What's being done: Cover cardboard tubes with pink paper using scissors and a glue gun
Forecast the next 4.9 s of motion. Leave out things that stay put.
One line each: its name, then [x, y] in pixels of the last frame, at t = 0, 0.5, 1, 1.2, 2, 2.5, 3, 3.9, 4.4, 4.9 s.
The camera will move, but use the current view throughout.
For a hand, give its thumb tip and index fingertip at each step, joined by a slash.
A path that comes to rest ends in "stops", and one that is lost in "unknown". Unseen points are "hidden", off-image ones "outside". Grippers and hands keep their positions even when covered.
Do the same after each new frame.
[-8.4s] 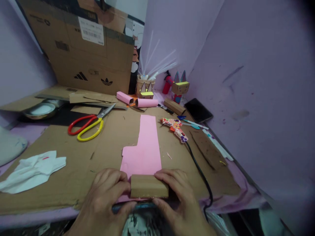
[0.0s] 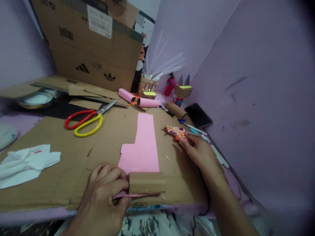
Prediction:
left hand: [124, 190]/[131, 197] [126, 190]/[129, 198] [124, 191]/[125, 197] [124, 189]/[123, 198] [122, 186]/[119, 197] [124, 192]/[121, 186] [129, 189]/[140, 167] [128, 189]/[142, 167] stops
right hand: [181, 139]/[183, 141] [153, 196]/[169, 164] [149, 193]/[164, 165] [149, 192]/[162, 165] [149, 193]/[161, 167] [150, 194]/[161, 168] [150, 195]/[160, 169] [149, 195]/[158, 169] [152, 194]/[160, 169] [152, 200]/[158, 168]

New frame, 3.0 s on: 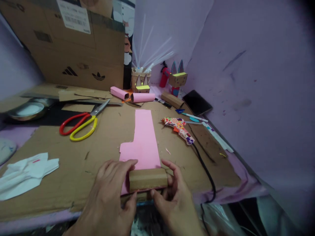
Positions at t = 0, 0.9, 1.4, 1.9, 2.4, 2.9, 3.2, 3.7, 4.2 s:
brown cardboard tube: [148, 179] [148, 179] [148, 179] [146, 179] [146, 180] [148, 178] [147, 174] [149, 166] [150, 163]
left hand: [128, 186]/[136, 164] [127, 187]/[138, 163] [128, 188]/[138, 162] [128, 186]/[139, 161] [129, 185]/[140, 162] [123, 170]/[128, 157] [120, 176]/[133, 171] [143, 177]/[149, 176] [142, 177]/[146, 173]
right hand: [150, 189]/[160, 163] [150, 189]/[158, 163] [152, 189]/[159, 163] [152, 194]/[154, 163] [151, 191]/[152, 161] [149, 187]/[151, 156] [149, 184]/[147, 153] [142, 176]/[143, 146] [158, 158]/[156, 141]

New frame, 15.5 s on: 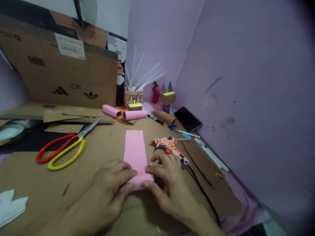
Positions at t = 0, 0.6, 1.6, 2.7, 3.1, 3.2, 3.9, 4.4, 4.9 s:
brown cardboard tube: [138, 182] [138, 177] [135, 175] [137, 170] [137, 169] [137, 169] [123, 153] [128, 156] [124, 172]
pink paper sheet: [135, 159] [135, 157] [134, 155] [135, 154] [136, 153] [136, 154] [125, 166] [125, 176] [120, 204]
left hand: [131, 179]/[139, 178] [131, 177]/[138, 171] [129, 180]/[136, 174] [129, 175]/[137, 170] [130, 175]/[137, 165] [130, 174]/[137, 165] [118, 165]/[118, 147] [121, 175]/[126, 150] [100, 186]/[118, 157]
right hand: [145, 180]/[144, 175] [143, 171]/[143, 164] [138, 181]/[136, 169] [152, 177]/[153, 155] [154, 206]/[150, 166] [153, 207]/[149, 165] [158, 171]/[158, 151] [129, 170]/[141, 168] [127, 198]/[140, 195]

